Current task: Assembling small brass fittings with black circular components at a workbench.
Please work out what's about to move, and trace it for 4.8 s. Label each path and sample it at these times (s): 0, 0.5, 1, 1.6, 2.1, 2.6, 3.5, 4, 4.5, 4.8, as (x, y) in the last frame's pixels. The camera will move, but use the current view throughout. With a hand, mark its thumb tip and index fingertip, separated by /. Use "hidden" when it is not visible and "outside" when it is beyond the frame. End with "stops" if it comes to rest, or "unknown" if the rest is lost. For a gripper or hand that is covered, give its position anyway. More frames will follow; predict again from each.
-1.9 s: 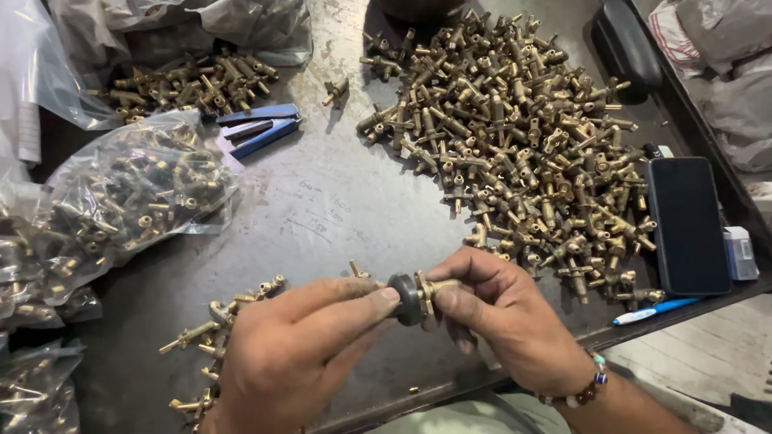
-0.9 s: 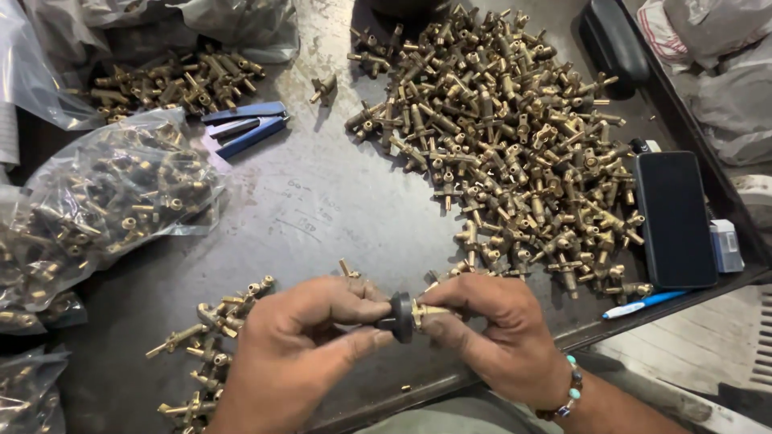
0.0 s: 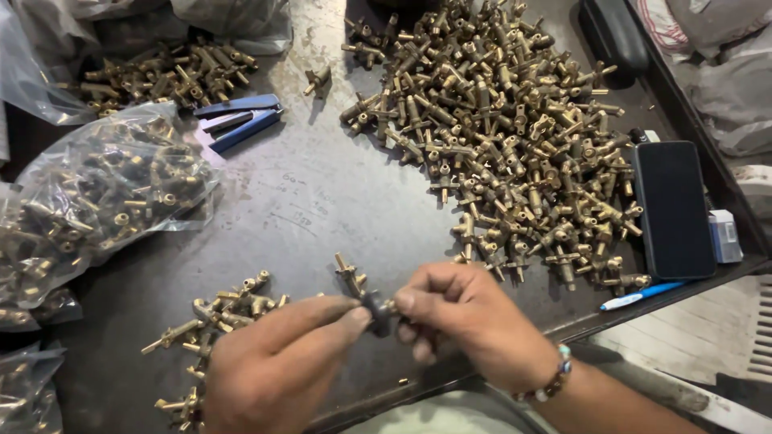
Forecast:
black round knob: (376, 312) (271, 328) (363, 319) (400, 283) (411, 288) (404, 292) (394, 321) (385, 315) (250, 345) (304, 336)
brass valve fitting: (396, 306) (326, 326) hidden hidden hidden hidden hidden hidden hidden hidden
brass valve fitting: hidden hidden (439, 256) (432, 279) (433, 282) (430, 287) (415, 321) (407, 311) (340, 316) (340, 316)
left hand: (348, 335)/(359, 316) (245, 365)/(246, 333) (343, 343)/(347, 316) (376, 302)/(374, 278) (385, 314)/(390, 285) (385, 316)/(385, 290) (371, 318)/(383, 314) (361, 337)/(365, 313) (229, 379)/(229, 348) (283, 367)/(288, 336)
right hand: (408, 295)/(404, 311) (441, 309)/(427, 281) (458, 256)/(447, 234) (454, 275)/(439, 273) (449, 270)/(438, 290) (443, 273)/(435, 295) (424, 335)/(426, 300) (415, 301)/(414, 312) (452, 304)/(456, 271) (472, 327)/(461, 279)

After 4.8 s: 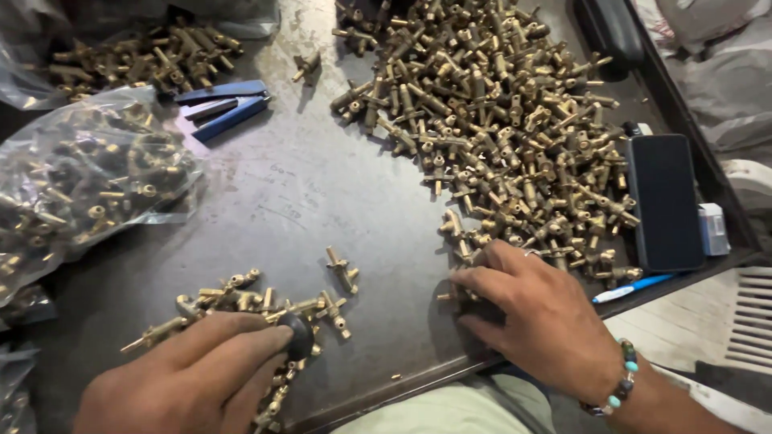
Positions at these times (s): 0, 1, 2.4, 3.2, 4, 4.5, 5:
black round knob: (296, 336) (425, 302) (397, 319) (263, 331) (360, 287) (407, 295) (417, 300)
brass valve fitting: (460, 297) (446, 294) (428, 314) (370, 309) hidden hidden hidden
brass valve fitting: hidden (463, 226) (463, 226) (457, 233) (439, 248) (442, 294) (445, 303)
left hand: (273, 368)/(279, 337) (401, 328)/(406, 301) (376, 340)/(381, 311) (247, 359)/(239, 330) (350, 302)/(347, 284) (387, 316)/(387, 287) (395, 321)/(395, 292)
right hand: (467, 326)/(456, 277) (467, 286)/(451, 294) (431, 330)/(428, 306) (472, 240)/(446, 220) (449, 264)/(441, 248) (458, 291)/(440, 302) (456, 295)/(447, 315)

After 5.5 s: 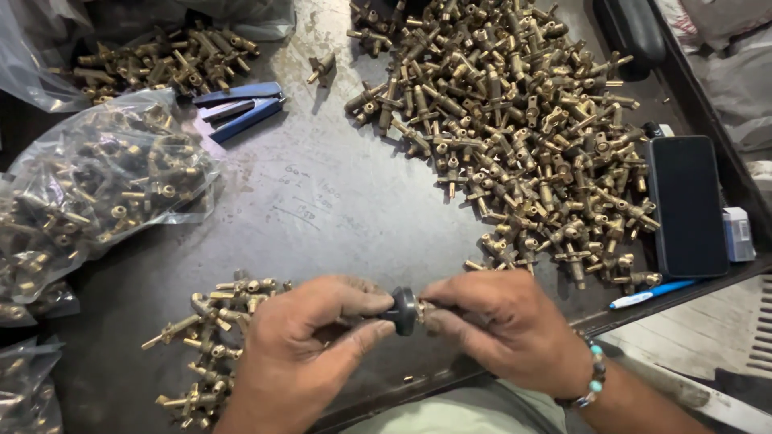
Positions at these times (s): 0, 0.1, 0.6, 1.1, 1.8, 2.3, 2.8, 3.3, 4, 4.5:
black round knob: (403, 311) (404, 317) (416, 329) (399, 322) (239, 347) (362, 331) (418, 323) (405, 322) (380, 332) (224, 347)
brass valve fitting: (425, 311) (425, 317) (434, 332) (422, 321) (334, 326) hidden hidden hidden hidden hidden
brass valve fitting: hidden hidden (488, 270) (488, 270) (483, 273) (453, 296) (448, 324) (434, 320) (402, 324) (305, 357)
left hand: (385, 336)/(384, 309) (388, 338)/(384, 310) (398, 349)/(400, 321) (378, 325)/(386, 310) (221, 378)/(224, 347) (337, 357)/(335, 323) (390, 348)/(396, 320) (389, 345)/(385, 314) (354, 352)/(360, 332) (212, 376)/(213, 347)
right hand: (428, 321)/(422, 308) (434, 324)/(428, 316) (438, 339)/(431, 333) (433, 336)/(432, 306) (493, 274)/(503, 252) (469, 318)/(464, 293) (464, 327)/(447, 322) (439, 335)/(426, 318) (419, 324)/(406, 327) (489, 263)/(508, 246)

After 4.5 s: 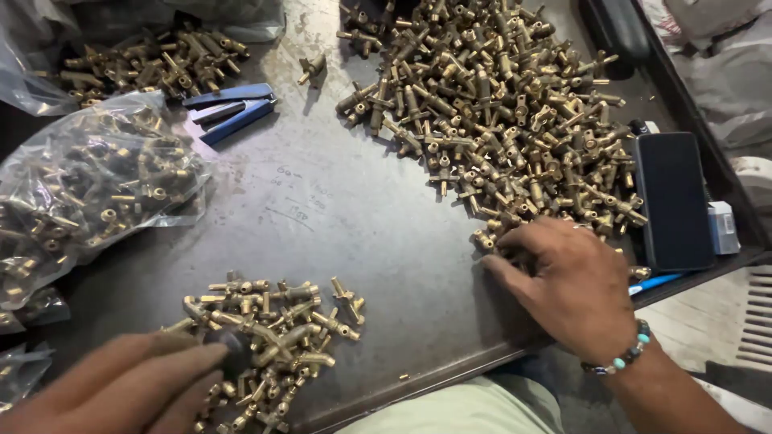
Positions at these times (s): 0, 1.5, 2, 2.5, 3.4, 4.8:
black round knob: (229, 350) (413, 332) (386, 324) (322, 340) (354, 317) (392, 323)
brass valve fitting: (492, 245) (442, 325) (418, 320) (356, 327) hidden hidden
brass valve fitting: hidden hidden hidden hidden (495, 265) (413, 322)
left hand: (218, 378)/(219, 350) (393, 358)/(391, 327) (364, 343)/(368, 307) (303, 367)/(299, 344) (335, 337)/(329, 310) (369, 316)/(380, 310)
right hand: (489, 263)/(508, 246) (444, 334)/(438, 329) (426, 340)/(422, 315) (381, 324)/(377, 330) (483, 273)/(501, 263) (440, 343)/(435, 319)

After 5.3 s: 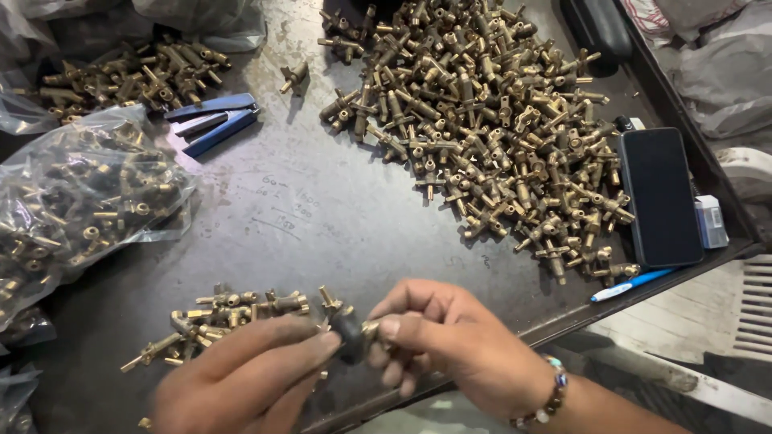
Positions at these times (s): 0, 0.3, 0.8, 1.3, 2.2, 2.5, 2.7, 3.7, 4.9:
black round knob: (347, 336) (249, 362) (207, 364) (331, 327) (364, 309) (370, 314) (382, 318) (345, 345) (351, 338)
brass valve fitting: (373, 328) (324, 336) (324, 336) hidden hidden hidden hidden hidden hidden
brass valve fitting: hidden hidden hidden (402, 303) (419, 304) (405, 304) (411, 312) (370, 339) hidden
brass valve fitting: hidden hidden hidden (436, 261) (425, 260) (425, 260) (425, 260) (425, 260) (387, 328)
left hand: (316, 352)/(319, 338) (226, 399)/(229, 364) (183, 388)/(177, 361) (311, 355)/(306, 323) (347, 339)/(339, 310) (354, 340)/(348, 313) (362, 343)/(360, 317) (324, 367)/(318, 334) (328, 364)/(322, 338)
right hand: (390, 320)/(379, 329) (439, 282)/(429, 247) (484, 250)/(484, 235) (447, 261)/(442, 237) (428, 313)/(413, 297) (426, 295)/(413, 311) (417, 302)/(406, 324) (375, 334)/(376, 345) (410, 331)/(395, 320)

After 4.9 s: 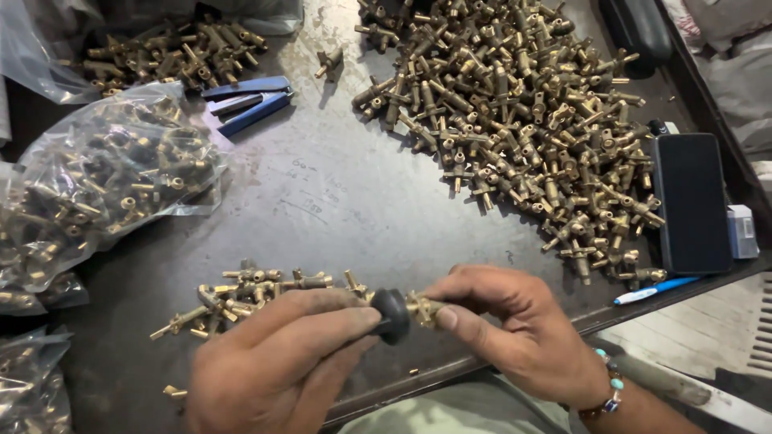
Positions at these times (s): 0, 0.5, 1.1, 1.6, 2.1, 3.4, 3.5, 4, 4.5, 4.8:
black round knob: (390, 316) (418, 323) (389, 325) (342, 322) (199, 336) (309, 306) (317, 303) (330, 303) (340, 296) (394, 279)
brass valve fitting: (425, 310) (442, 322) (416, 322) (365, 316) (277, 329) hidden hidden hidden hidden hidden
brass valve fitting: hidden hidden hidden hidden hidden (451, 227) (453, 231) (446, 224) (433, 213) (467, 243)
left hand: (365, 339)/(363, 313) (400, 346)/(401, 318) (369, 324)/(376, 313) (321, 344)/(318, 309) (174, 362)/(170, 334) (289, 331)/(285, 300) (299, 330)/(294, 299) (314, 330)/(308, 297) (322, 324)/(319, 293) (376, 305)/(369, 273)
right hand: (442, 316)/(427, 305) (454, 321)/(439, 322) (435, 335)/(427, 304) (381, 326)/(377, 310) (315, 340)/(305, 298) (452, 249)/(450, 181) (452, 251)/(452, 179) (439, 241)/(444, 213) (445, 228)/(449, 213) (484, 248)/(470, 230)

